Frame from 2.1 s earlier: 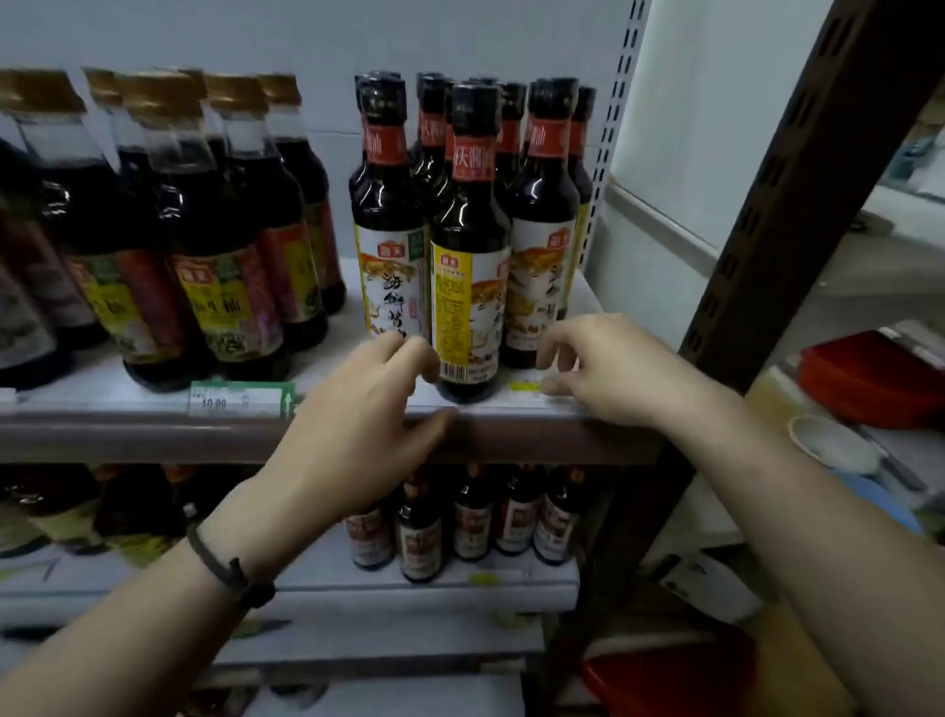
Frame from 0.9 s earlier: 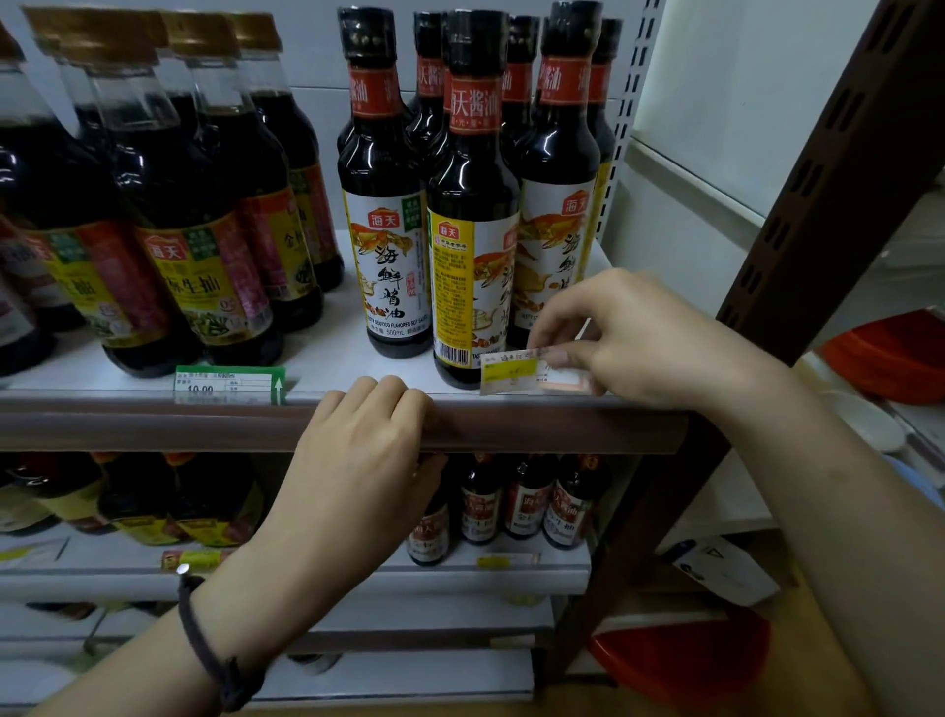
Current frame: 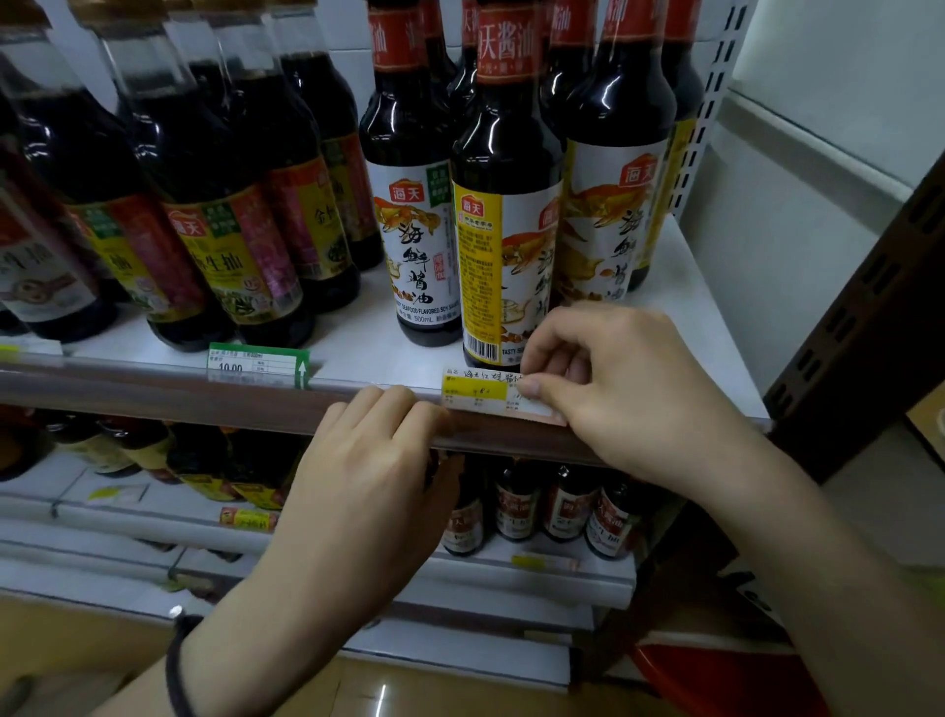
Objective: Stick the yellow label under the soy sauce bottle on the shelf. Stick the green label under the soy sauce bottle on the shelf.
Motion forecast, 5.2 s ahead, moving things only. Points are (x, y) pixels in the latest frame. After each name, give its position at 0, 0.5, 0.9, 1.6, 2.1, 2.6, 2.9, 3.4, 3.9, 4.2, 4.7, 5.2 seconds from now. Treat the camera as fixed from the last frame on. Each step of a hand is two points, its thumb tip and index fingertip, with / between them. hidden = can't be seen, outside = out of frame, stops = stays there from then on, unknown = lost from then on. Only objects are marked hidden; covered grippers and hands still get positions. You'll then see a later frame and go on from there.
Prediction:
yellow and white price label: (499, 396) (496, 397) (483, 408) (488, 413) (488, 422) (488, 428) (489, 431) (453, 433) stops
green and white price label: (257, 367) (257, 367) (257, 367) (257, 367) (257, 367) (257, 367) (257, 367) (257, 367) (257, 367) (257, 367) (247, 370) (194, 338)
left hand: (444, 465)/(440, 436) (451, 445)/(441, 427) (461, 446)/(447, 402) (462, 442)/(452, 395) (458, 441)/(451, 402) (458, 437)/(453, 410) (457, 440)/(450, 413) (360, 423)/(345, 384) (140, 398)/(137, 358) (123, 406)/(118, 374) (147, 417)/(149, 388) (146, 426)/(151, 393)
right hand: (518, 381)/(521, 380) (522, 394)/(526, 385) (524, 401)/(525, 392) (542, 406)/(540, 400) (542, 408)/(537, 401) (535, 416)/(538, 413) (532, 417)/(535, 414) (404, 395)/(405, 387) (213, 354)/(220, 322) (233, 350)/(237, 326) (245, 343)/(240, 339) (222, 319)/(189, 317)

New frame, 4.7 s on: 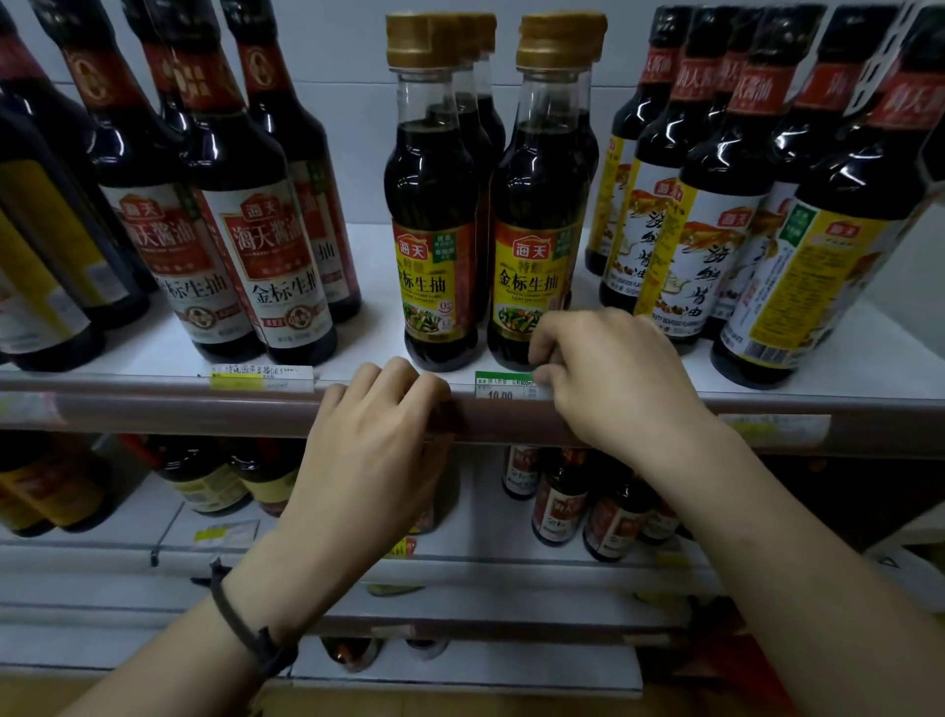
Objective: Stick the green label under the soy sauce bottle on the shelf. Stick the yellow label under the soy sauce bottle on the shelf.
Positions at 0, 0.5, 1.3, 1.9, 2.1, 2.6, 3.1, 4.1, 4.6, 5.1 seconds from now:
green and white price label: (517, 386) (508, 355) (486, 385) (473, 414) (477, 410) (482, 414) (478, 420) (546, 417) stops
left hand: (434, 438)/(431, 409) (436, 446)/(433, 413) (437, 447)/(428, 423) (437, 443)/(431, 412) (449, 433)/(436, 397) (440, 427)/(432, 397) (440, 433)/(429, 401) (256, 410)/(238, 356) (160, 403)/(149, 357) (187, 420)/(185, 397)
right hand: (535, 359)/(527, 355) (542, 336)/(534, 335) (511, 368)/(500, 365) (501, 402)/(512, 397) (507, 401)/(516, 397) (516, 410)/(523, 401) (513, 411)/(525, 410) (305, 357)/(322, 332) (232, 366)/(250, 342) (269, 360)/(289, 366)

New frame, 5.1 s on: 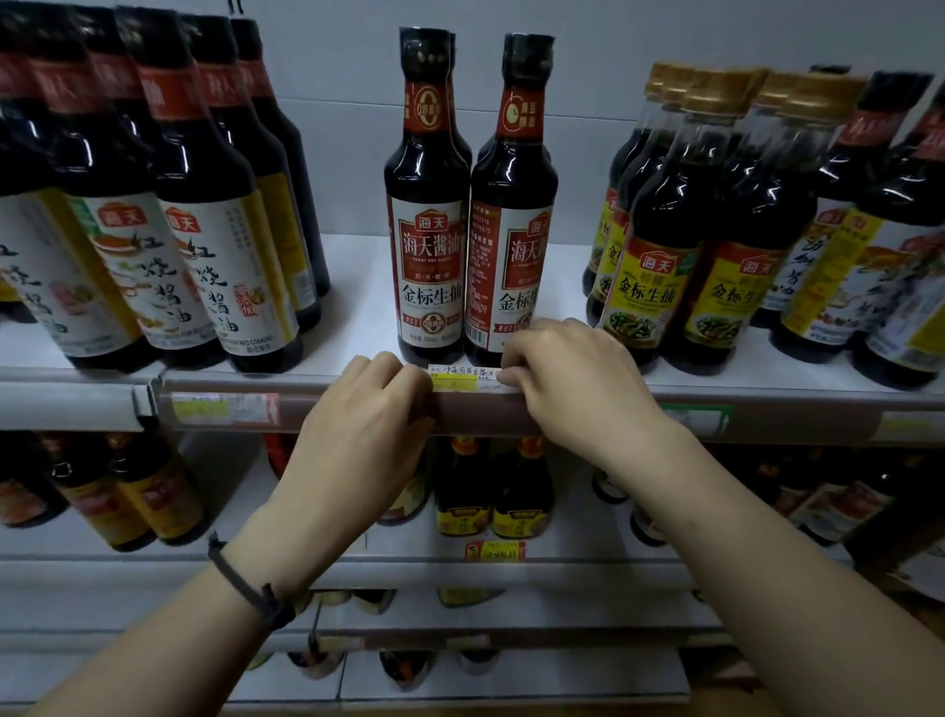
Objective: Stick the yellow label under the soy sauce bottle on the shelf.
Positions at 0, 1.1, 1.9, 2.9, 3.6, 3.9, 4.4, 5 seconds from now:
yellow and white price label: (472, 380) (477, 365) (464, 389) (460, 410) (461, 415) (482, 418) (482, 418) hidden
left hand: (423, 419)/(419, 396) (412, 419)/(415, 407) (412, 414)/(415, 405) (416, 424)/(420, 392) (425, 422)/(422, 396) (491, 427)/(480, 370) (905, 434)/(867, 361) (881, 483)/(855, 445)
right hand: (500, 362)/(510, 369) (517, 362)/(503, 348) (502, 370)/(490, 367) (506, 400)/(504, 395) (503, 413)/(502, 404) (545, 401)/(546, 365) outside/(928, 353) (913, 473)/(896, 468)

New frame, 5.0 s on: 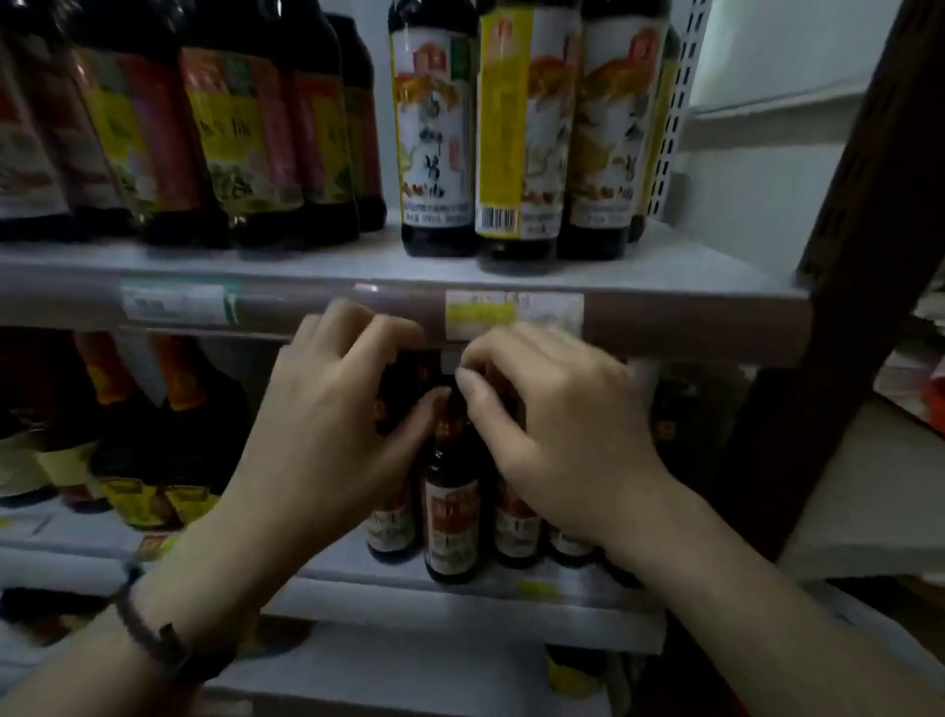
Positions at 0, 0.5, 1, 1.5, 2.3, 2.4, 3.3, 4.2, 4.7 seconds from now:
yellow and white price label: (554, 591) (554, 591) (548, 589) (516, 589) (490, 591) (490, 600) (497, 613) (497, 626) (498, 628)
left hand: (438, 393)/(415, 341) (474, 639)/(457, 619) (484, 655)/(465, 617) (474, 655)/(457, 618) (464, 638)/(451, 607) (463, 638)/(448, 607) (467, 645)/(448, 609) (486, 648)/(474, 603) (491, 642)/(481, 606)
right hand: (467, 371)/(472, 375) (503, 586)/(515, 589) (552, 586)/(552, 589) (535, 569)/(516, 591) (498, 575)/(490, 572) (499, 581)/(494, 582) (509, 591)/(503, 594) (520, 613)/(519, 619) (516, 623)/(530, 627)

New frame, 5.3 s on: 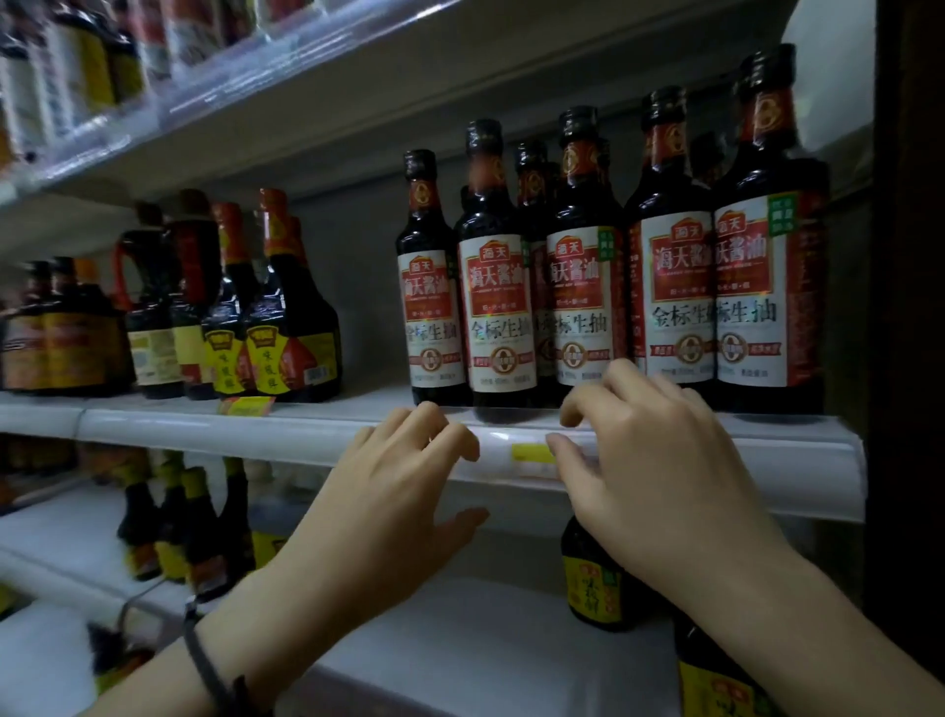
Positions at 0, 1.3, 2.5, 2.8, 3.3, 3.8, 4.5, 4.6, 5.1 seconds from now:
yellow and red price label: (247, 405) (247, 405) (219, 397) (225, 401) (204, 397) (205, 406) (194, 423) (192, 427) (188, 429)
left hand: (488, 521)/(474, 457) (175, 449)/(174, 418) (191, 460)/(177, 416) (194, 462)/(174, 415) (197, 458)/(183, 419) (197, 458)/(183, 421) (200, 462)/(195, 404) (200, 462)/(195, 405) (200, 464)/(203, 413)
right hand: (553, 447)/(572, 439) (211, 381)/(219, 379) (228, 380)/(206, 380) (237, 383)/(218, 384) (215, 379)/(200, 380) (222, 389)/(208, 386) (221, 407)/(207, 403) (220, 409)/(208, 408) (207, 409)/(208, 410)

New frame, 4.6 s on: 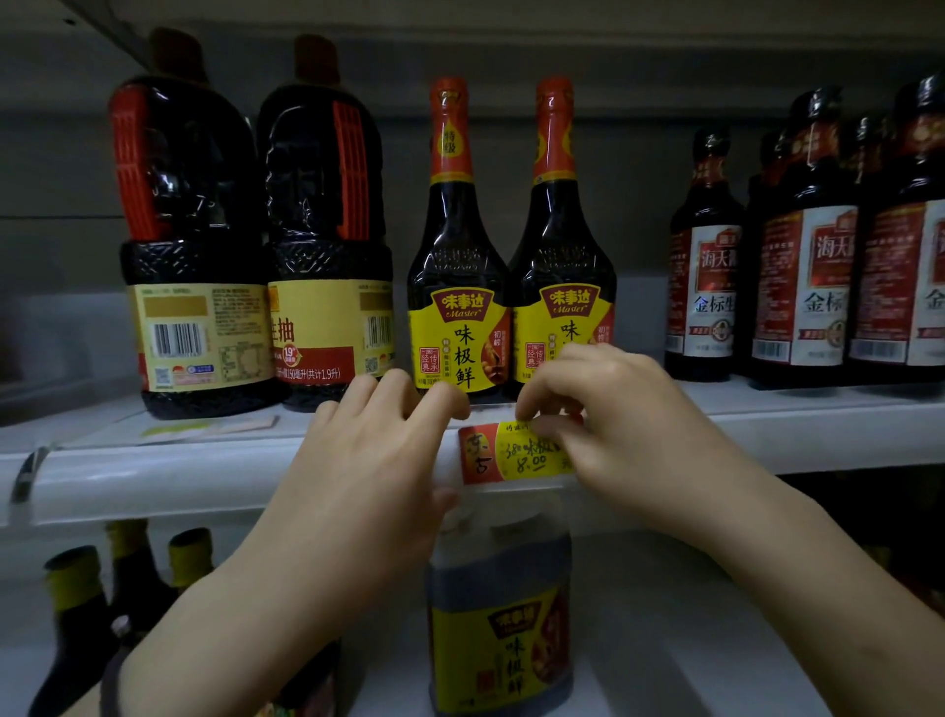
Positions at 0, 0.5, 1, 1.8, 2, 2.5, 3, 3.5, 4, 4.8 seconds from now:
yellow and red price label: (520, 451) (522, 455) (518, 460) (492, 457) stops
yellow and white price label: (207, 427) (207, 427) (207, 427) hidden hidden hidden (208, 402) (270, 361) (257, 417) (234, 455)
left hand: (446, 516)/(452, 417) (442, 519)/(459, 430) (441, 517)/(461, 437) (215, 512)/(213, 440) (193, 528)/(194, 448) (202, 532)/(192, 458) (204, 533)/(189, 457) (200, 534)/(177, 459) (194, 528)/(166, 461) (195, 530)/(169, 463)
right hand: (529, 417)/(514, 418) (524, 419)/(517, 421) (522, 422)/(523, 428) (243, 393)/(246, 399) (176, 405)/(216, 394) (198, 419)/(220, 391) (203, 416)/(211, 398) (300, 344)/(257, 343) (271, 393)/(251, 389) (246, 419)/(227, 427)

